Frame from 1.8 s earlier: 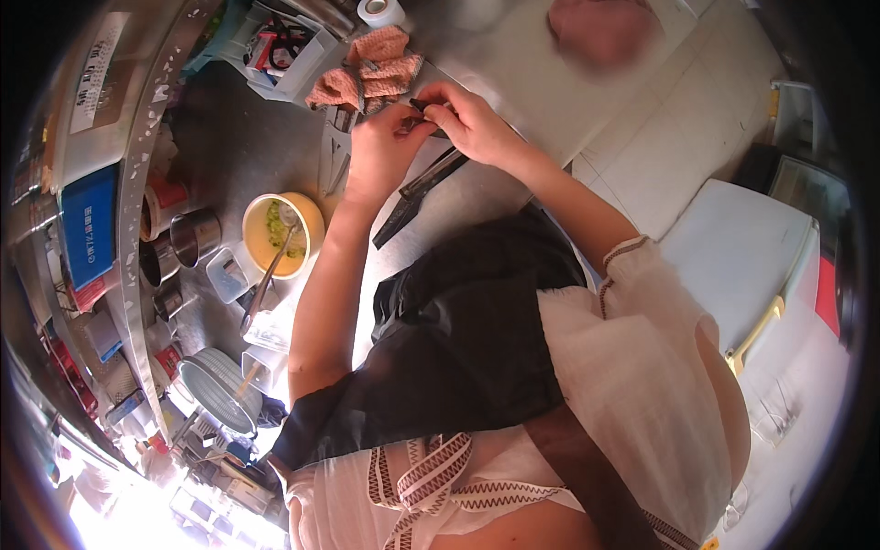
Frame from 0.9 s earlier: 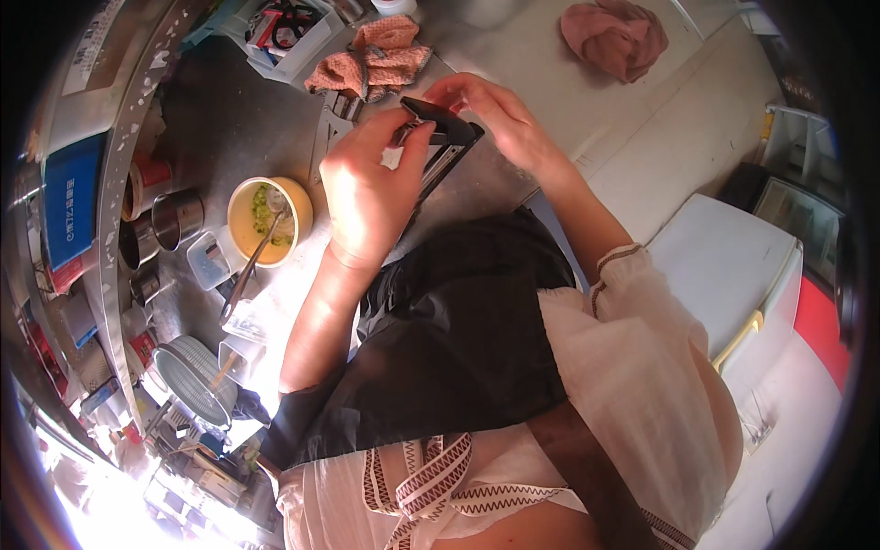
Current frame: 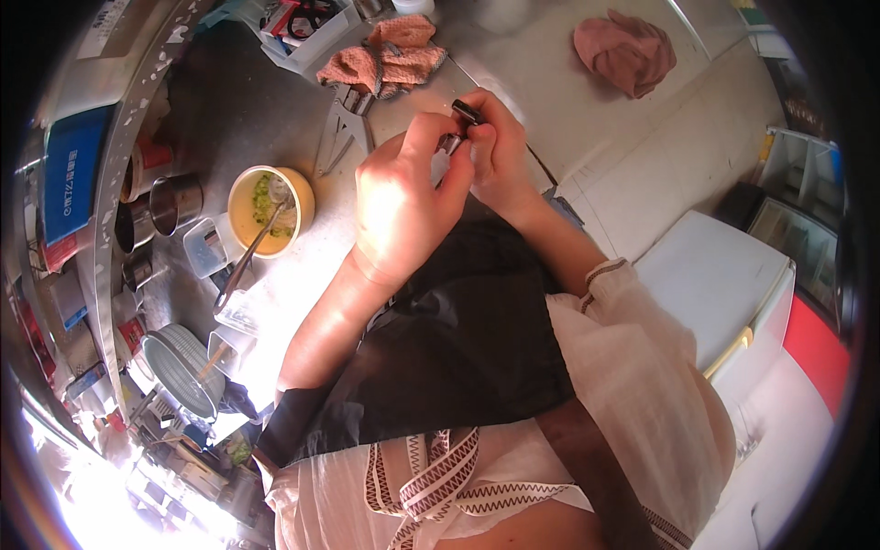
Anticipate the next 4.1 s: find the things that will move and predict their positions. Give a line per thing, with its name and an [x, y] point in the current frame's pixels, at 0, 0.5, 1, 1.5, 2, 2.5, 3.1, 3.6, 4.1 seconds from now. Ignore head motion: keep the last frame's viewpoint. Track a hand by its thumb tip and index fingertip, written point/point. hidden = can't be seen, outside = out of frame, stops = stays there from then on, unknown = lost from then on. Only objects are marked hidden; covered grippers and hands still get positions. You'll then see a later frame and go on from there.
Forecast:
black plier stapler: [465, 126] [464, 117] [448, 119] [404, 146] [382, 164] [361, 137] [411, 135] [411, 137] [411, 124]
left hand: [465, 145]/[452, 129] [407, 78]/[392, 57] [439, 136]/[440, 121] [401, 153]/[363, 106] [394, 187]/[346, 164] [349, 150]/[330, 121] [367, 115]/[354, 95] [389, 99]/[364, 79] [393, 68]/[377, 26]
right hand: [467, 119]/[455, 116] [497, 4]/[459, 64] [484, 12]/[429, 33] [402, 128]/[396, 105] [379, 153]/[372, 132] [361, 128]/[356, 107] [390, 74]/[373, 75] [383, 57]/[375, 56] [400, 17]/[403, 5]

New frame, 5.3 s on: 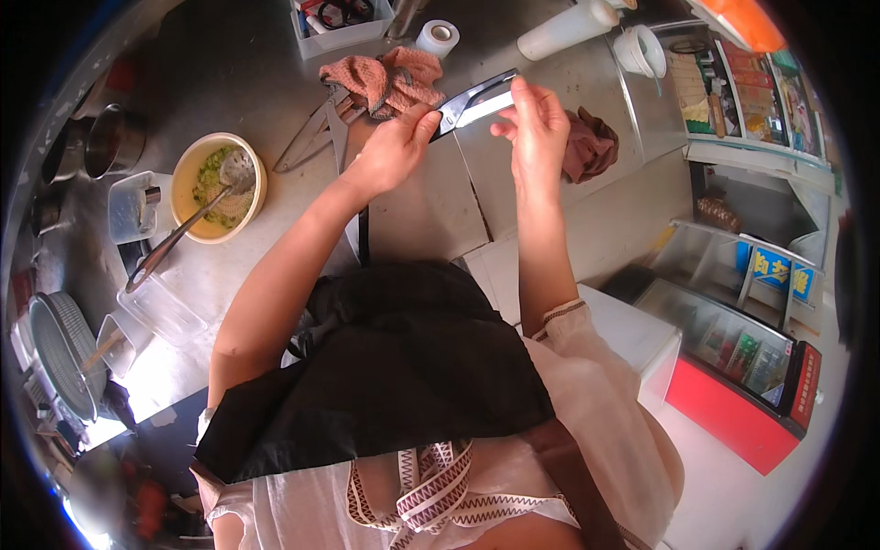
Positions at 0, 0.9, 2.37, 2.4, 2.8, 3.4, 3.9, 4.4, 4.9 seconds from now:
black plier stapler: [443, 122] [423, 184] [388, 239] stops
grey plier stapler: [325, 124] [325, 124] [325, 124] [325, 124] [321, 126] [361, 128] [347, 161] [366, 174] [367, 150]
left hand: [435, 117]/[431, 121] [400, 201]/[390, 183] [331, 225]/[317, 207] [328, 227]/[315, 208] [313, 155]/[291, 134] [356, 145]/[347, 135] [327, 114]/[332, 115] [363, 230]/[357, 196] [375, 159]/[382, 171]
right hand: [517, 79]/[515, 90] [456, 149]/[450, 162] [410, 228]/[414, 213] [409, 227]/[412, 214] [382, 187]/[386, 179] [379, 92]/[374, 100] [372, 168]/[371, 157] [414, 155]/[422, 164] [418, 109]/[397, 114]

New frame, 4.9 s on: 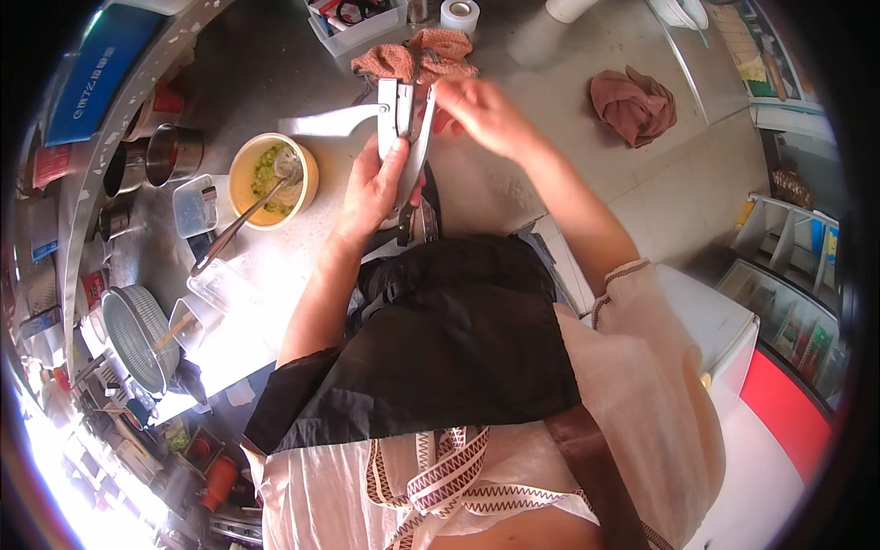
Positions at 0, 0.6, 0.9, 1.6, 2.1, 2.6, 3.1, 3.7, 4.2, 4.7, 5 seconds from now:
grey plier stapler: [396, 131] [407, 137] [426, 130] [470, 143] [470, 161] [470, 163] [470, 166] [479, 165] stops
left hand: [401, 137]/[416, 149] [391, 121]/[410, 108] [436, 139]/[435, 126] [466, 166]/[435, 140] [427, 191]/[398, 166] [397, 200]/[381, 172] [400, 203]/[379, 168] [407, 200]/[385, 166] [407, 192]/[394, 166] [411, 192]/[398, 162] [414, 191]/[403, 163]
right hand: [433, 84]/[421, 93] [437, 93]/[439, 101] [461, 80]/[457, 92] [510, 95]/[490, 113] [576, 77]/[550, 103] [575, 91]/[534, 80] [585, 106]/[546, 75] [588, 130]/[548, 96] [570, 132]/[540, 105] [560, 141]/[534, 105] [543, 146]/[524, 109]

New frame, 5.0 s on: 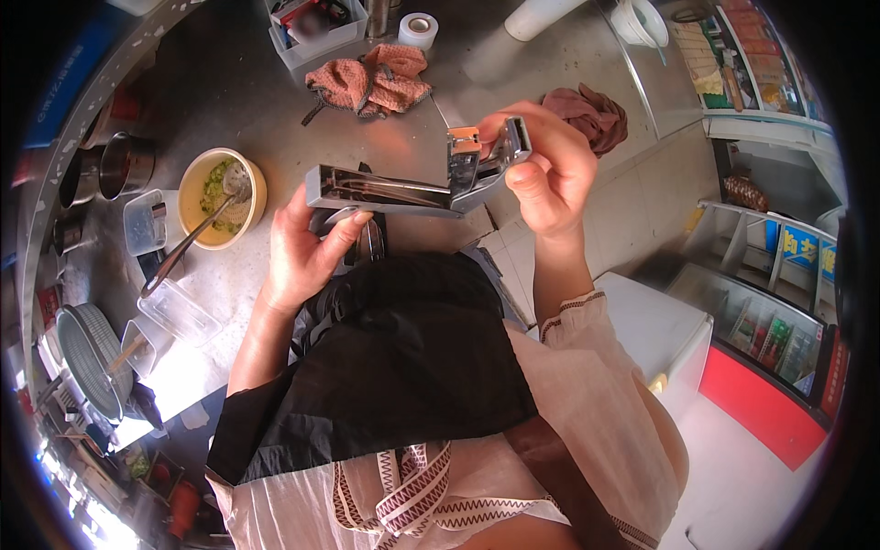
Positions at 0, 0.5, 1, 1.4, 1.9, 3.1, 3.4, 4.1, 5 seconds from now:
black plier stapler: [369, 236] [369, 236] [369, 236] [369, 236] [369, 236] [369, 236] [369, 236] [358, 205] [530, 261]
grey plier stapler: [433, 186] [424, 187] [417, 193] [415, 195] [381, 169] [323, 123] [327, 127] stops
left hand: [364, 212]/[354, 182] [365, 210]/[351, 177] [373, 211]/[354, 182] [378, 212]/[358, 178] [359, 186]/[339, 161] [316, 163]/[290, 148] [308, 182]/[288, 163] [346, 235]/[327, 224] [352, 231]/[346, 240]
right hand: [498, 171]/[481, 132] [523, 145]/[487, 120] [556, 127]/[508, 95] [555, 120]/[507, 91] [421, 114]/[407, 110] [347, 141]/[352, 104] [363, 142]/[374, 114] [380, 223]/[392, 193] [541, 70]/[490, 95]

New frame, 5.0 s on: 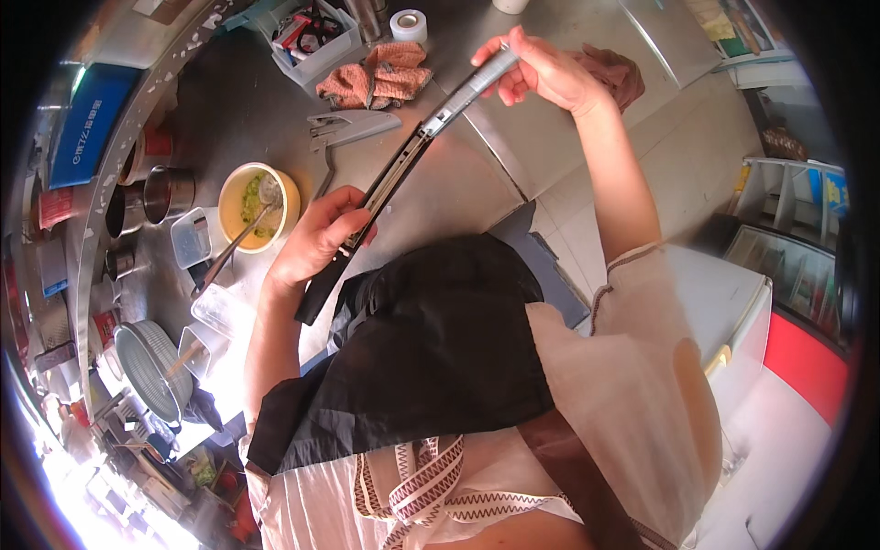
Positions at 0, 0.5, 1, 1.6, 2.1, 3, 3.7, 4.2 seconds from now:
black plier stapler: [410, 151] [416, 127] [396, 136] [419, 155] [404, 153] [350, 131] [415, 190] [406, 191]
left hand: [368, 212]/[368, 223] [342, 206]/[377, 214] [331, 171]/[379, 194] [338, 177]/[381, 190] [407, 128]/[387, 76] [376, 138]/[358, 112] [410, 204]/[403, 172] [409, 203]/[400, 174]
right hand: [511, 27]/[477, 65] [505, 18]/[466, 26] [497, 30]/[476, 44] [513, 29]/[490, 38] [411, 102]/[419, 87] [369, 113]/[379, 105] [442, 206]/[427, 168] [441, 213]/[422, 166]

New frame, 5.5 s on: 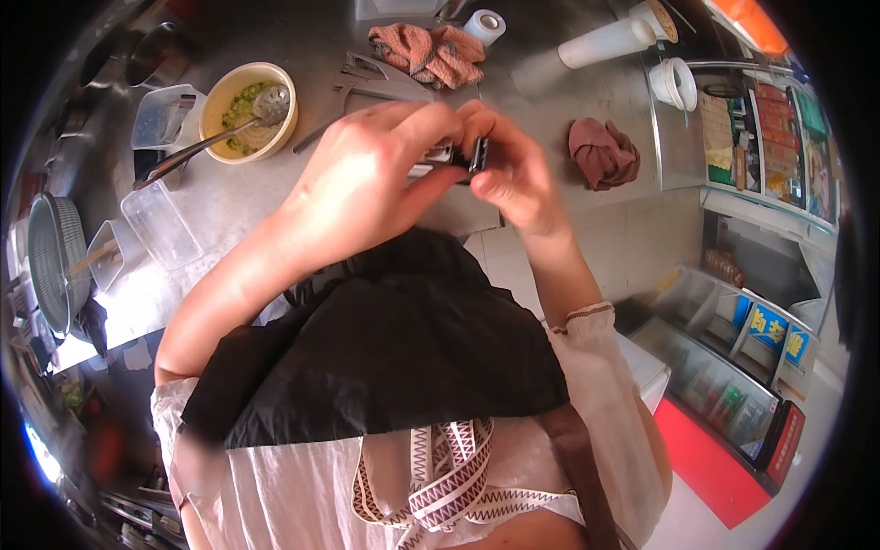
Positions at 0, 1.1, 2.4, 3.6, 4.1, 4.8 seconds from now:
black plier stapler: [454, 157] [392, 217] [422, 206] [437, 204] [456, 190] [447, 161]
left hand: [438, 172]/[448, 140] [382, 288]/[370, 273] [348, 283]/[341, 252] [365, 277]/[354, 255] [354, 254]/[342, 235] [345, 183]/[348, 162]
right hand: [469, 188]/[463, 148] [392, 303]/[412, 269] [537, 160]/[524, 196] [556, 152]/[542, 188] [593, 124]/[574, 169] [566, 95]/[558, 132]

